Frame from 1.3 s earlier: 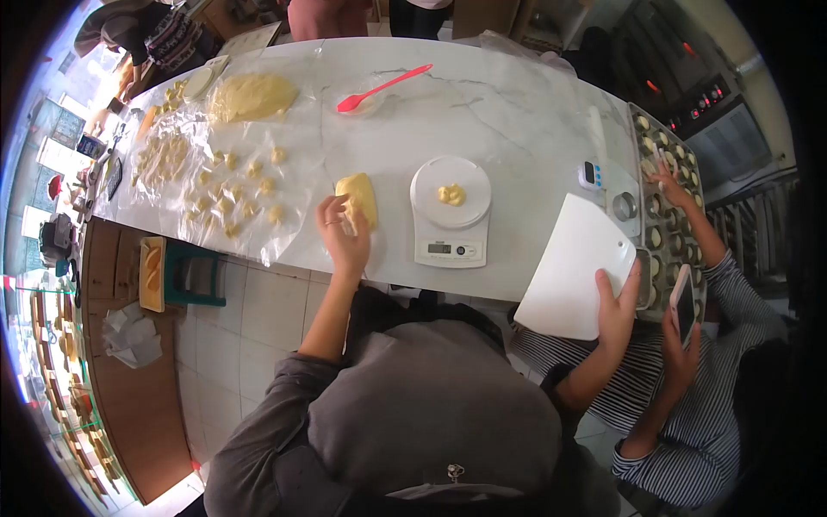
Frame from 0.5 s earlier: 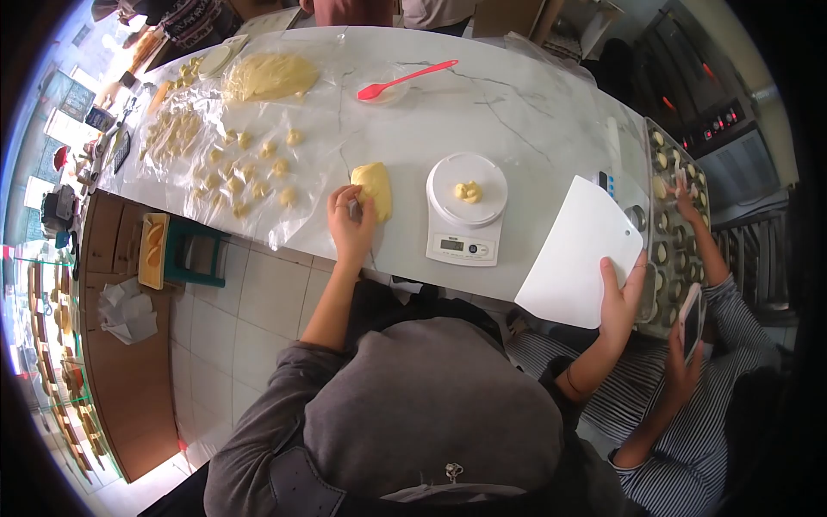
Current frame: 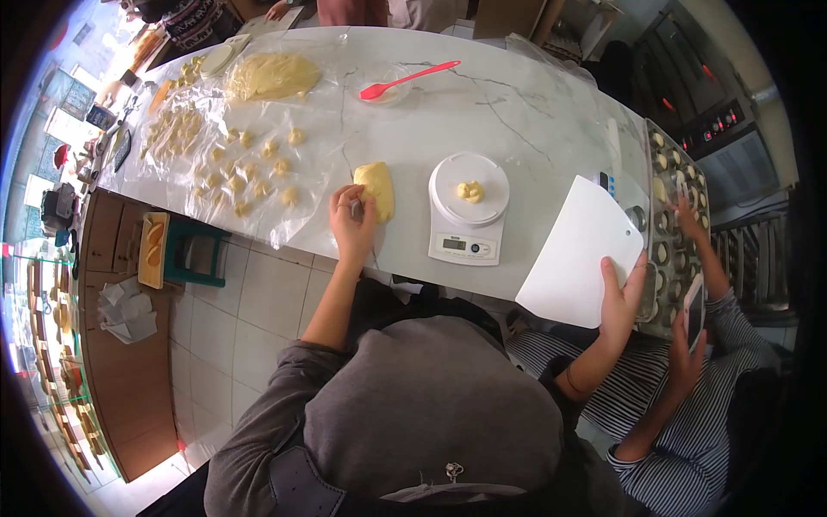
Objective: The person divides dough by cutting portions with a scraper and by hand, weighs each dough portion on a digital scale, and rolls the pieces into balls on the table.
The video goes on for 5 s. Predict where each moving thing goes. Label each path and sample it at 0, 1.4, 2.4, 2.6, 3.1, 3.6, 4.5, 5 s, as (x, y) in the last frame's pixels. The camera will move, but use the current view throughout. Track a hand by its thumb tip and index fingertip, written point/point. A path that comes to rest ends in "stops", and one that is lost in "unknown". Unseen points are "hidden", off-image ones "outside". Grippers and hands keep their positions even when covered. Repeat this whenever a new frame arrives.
white plastic dough scraper: (579, 253) (574, 252) (545, 216) (543, 219) (541, 223) (539, 227) (475, 221) (382, 215)
small log of yellow dough: (375, 190) (375, 190) (375, 190) (375, 190) (375, 190) (375, 190) (372, 183) (357, 193)
small yellow dough portion: (469, 191) (437, 178) (242, 209) stops
left hand: (369, 198)/(362, 190) (424, 183)/(429, 182) (262, 221)/(253, 209) (247, 230)/(242, 228) (251, 229)/(255, 238) (252, 229)/(249, 232) (389, 208)/(364, 174) (363, 224)/(358, 212)
right hand: (608, 259)/(633, 240) (608, 252)/(632, 238) (577, 210)/(599, 194) (578, 214)/(599, 198) unknown

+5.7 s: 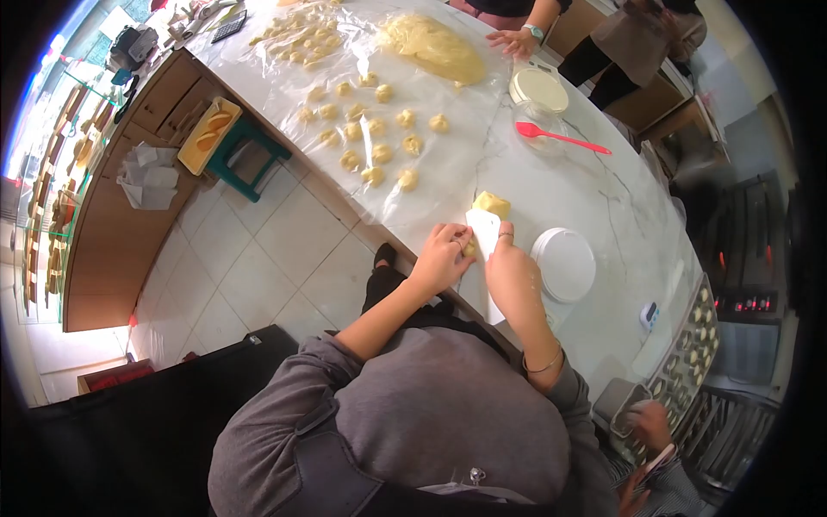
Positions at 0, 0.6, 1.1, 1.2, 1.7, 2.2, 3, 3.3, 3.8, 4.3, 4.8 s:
white plastic dough scraper: (488, 252) (518, 265) (488, 254) (485, 249) (494, 274) (628, 336) (625, 364) (602, 346) (608, 331) (497, 250) (489, 237)
small yellow dough portion: (468, 248) (459, 245) (466, 245) (467, 242) (457, 237) (543, 263) (566, 263) stops
left hand: (470, 257)/(472, 231) (465, 253)/(461, 232) (473, 260)/(468, 225) (473, 258)/(467, 224) (464, 245)/(459, 232) (556, 280)/(549, 261) (539, 255)/(553, 240) (477, 246)/(494, 230) (482, 244)/(479, 235) (470, 239)/(470, 232) (463, 233)/(464, 219)
right hand: (497, 256)/(509, 223) (527, 259)/(547, 229) (497, 254)/(503, 220) (493, 248)/(502, 215) (505, 262)/(523, 230) (643, 348)/(669, 335) (637, 374)/(658, 362) (616, 353)/(637, 335) (620, 337)/(646, 324) (503, 261)/(523, 235) (489, 260)/(505, 235)

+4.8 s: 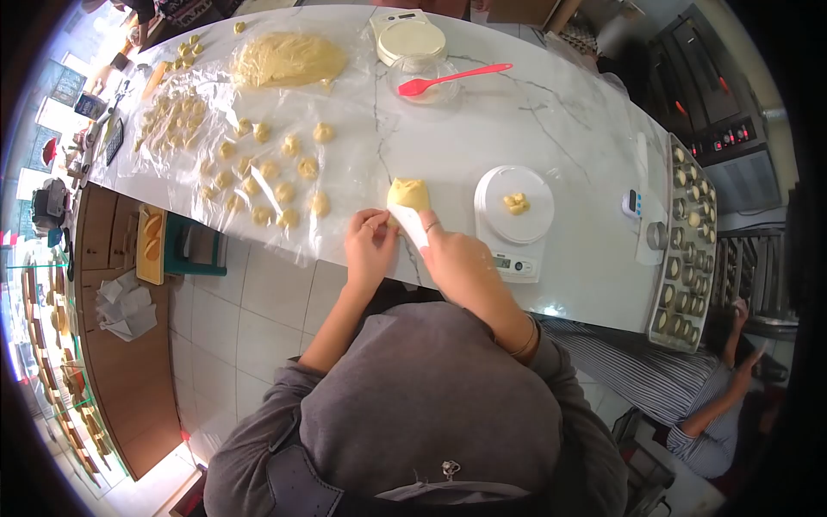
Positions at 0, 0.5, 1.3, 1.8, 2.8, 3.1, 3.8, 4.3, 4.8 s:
white plastic dough scraper: (412, 227) (398, 224) (531, 264) (628, 275) (625, 264) (626, 266) (629, 270) (549, 264) (417, 232)
left hand: (393, 228)/(387, 215) (391, 230)/(385, 218) (403, 226)/(388, 216) (527, 212)/(524, 201) (432, 233)/(429, 220) (432, 233)/(430, 221) (430, 233)/(428, 221) (412, 238)/(397, 222) (401, 238)/(390, 223)
right hand: (424, 251)/(428, 217) (425, 243)/(417, 209) (551, 268)/(573, 229) (657, 284)/(675, 266) (652, 270)/(668, 250) unknown

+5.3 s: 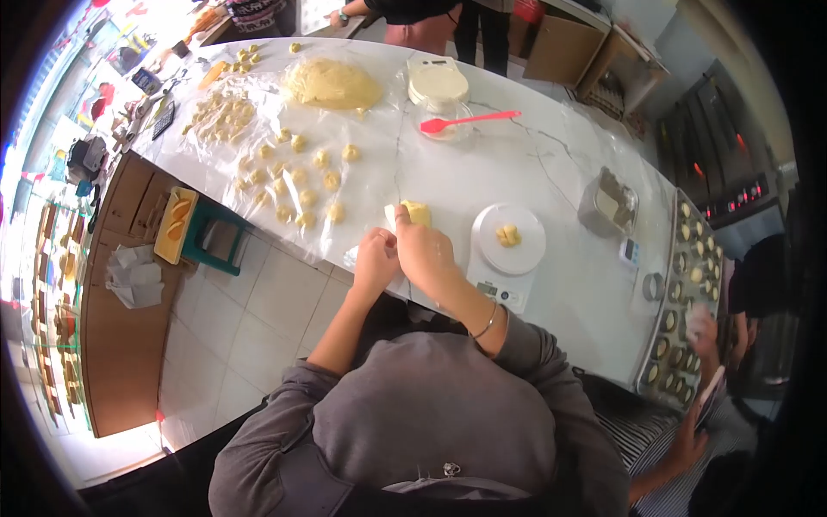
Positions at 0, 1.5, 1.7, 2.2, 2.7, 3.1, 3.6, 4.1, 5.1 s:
white plastic dough scraper: (393, 222) (603, 308) (603, 310) (608, 311) (609, 305) (607, 303) (583, 272) (545, 234) (594, 239)
left hand: (397, 247)/(391, 242) (448, 229)/(453, 224) (450, 229)/(453, 224) (452, 228)/(456, 222) (451, 220)/(455, 215) (492, 238)/(503, 228) (504, 242)/(507, 232) (507, 233)/(508, 224) (418, 228)/(418, 223)
right hand: (403, 242)/(405, 212) (627, 312)/(643, 295) (627, 314)/(643, 298) (632, 315)/(648, 300) (632, 308)/(647, 294) (630, 305)/(645, 291) (607, 276)/(624, 263) (564, 230)/(586, 220) (620, 246)/(635, 248)

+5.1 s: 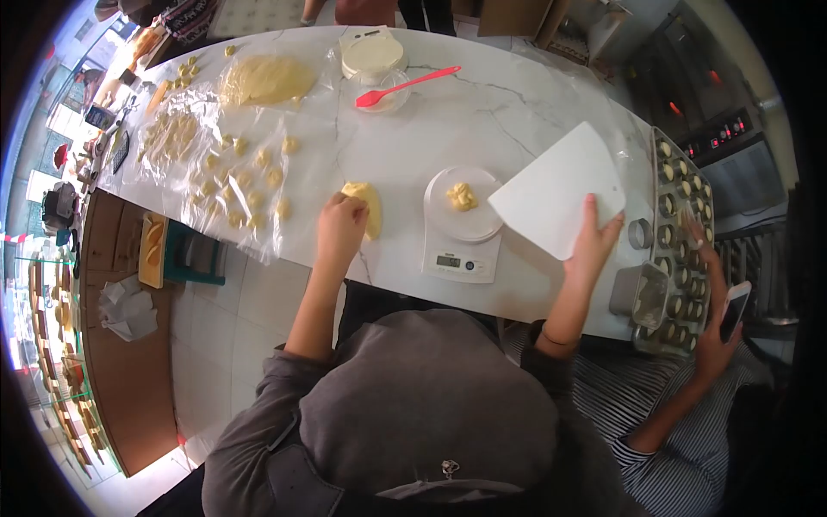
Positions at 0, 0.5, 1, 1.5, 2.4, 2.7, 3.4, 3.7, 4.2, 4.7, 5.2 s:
white plastic dough scraper: (560, 191) (591, 213) (591, 213) (596, 219) (586, 214) (567, 199) (572, 216) (566, 214) (566, 219) (440, 223) (345, 218)
small yellow dough portion: (461, 196) (461, 196) (461, 196) (461, 196) (303, 271) (296, 259) (280, 235) stops
left hand: (363, 209)/(363, 204) (377, 221)/(372, 205) (374, 220)/(369, 208) (396, 227)/(385, 201) (291, 252)/(309, 241) (290, 255)/(274, 237) (277, 241)/(263, 239) (272, 255)/(262, 250) (289, 271)/(284, 263) (320, 261)/(315, 256) (350, 231)/(333, 197)
right hand: (590, 196)/(610, 195) (626, 222)/(642, 214) (627, 223)/(642, 213) (629, 228)/(647, 220) (616, 218)/(628, 214) (598, 197)/(610, 191) (601, 217)/(614, 209) (596, 214)/(609, 207) (598, 219)/(612, 212) (455, 219)/(475, 174) (354, 213)/(362, 181)

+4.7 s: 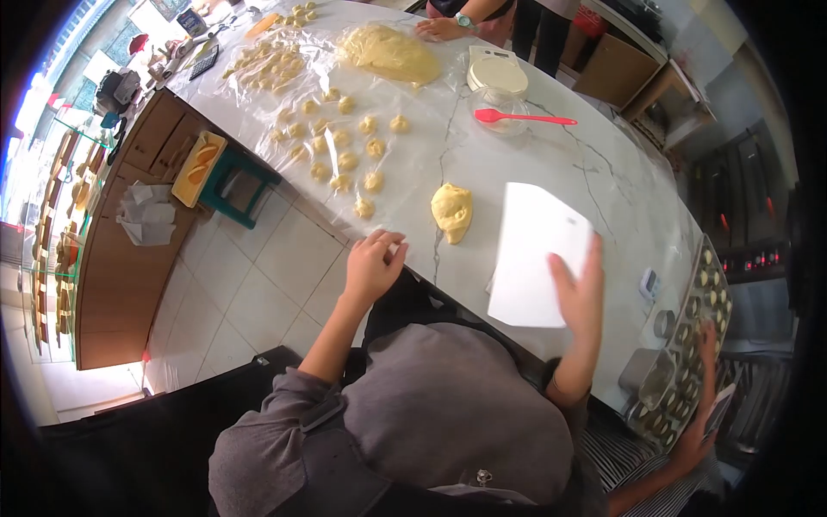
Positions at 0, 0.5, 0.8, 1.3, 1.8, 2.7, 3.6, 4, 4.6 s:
white plastic dough scraper: (539, 255) (448, 216) (441, 199) (451, 218) (441, 197) (549, 279) (616, 357) (613, 350) (611, 336)
small yellow dough portion: hidden hidden hidden (430, 221) (434, 223) (443, 205) (559, 250) stops
left hand: (403, 246)/(399, 239) (437, 229)/(432, 191) (437, 233)/(435, 191) (429, 228)/(428, 210) (436, 234)/(439, 203) (434, 215)/(441, 195) (550, 268)/(582, 228) (523, 248)/(525, 188) (457, 235)/(457, 216)
right hand: (556, 256)/(581, 225) (460, 215)/(475, 189) (452, 202)/(470, 180) (462, 210)/(486, 186) (444, 220)/(460, 197) (575, 279)/(602, 262) (636, 368)/(652, 359) (634, 360)/(651, 350) (633, 345)/(650, 335)

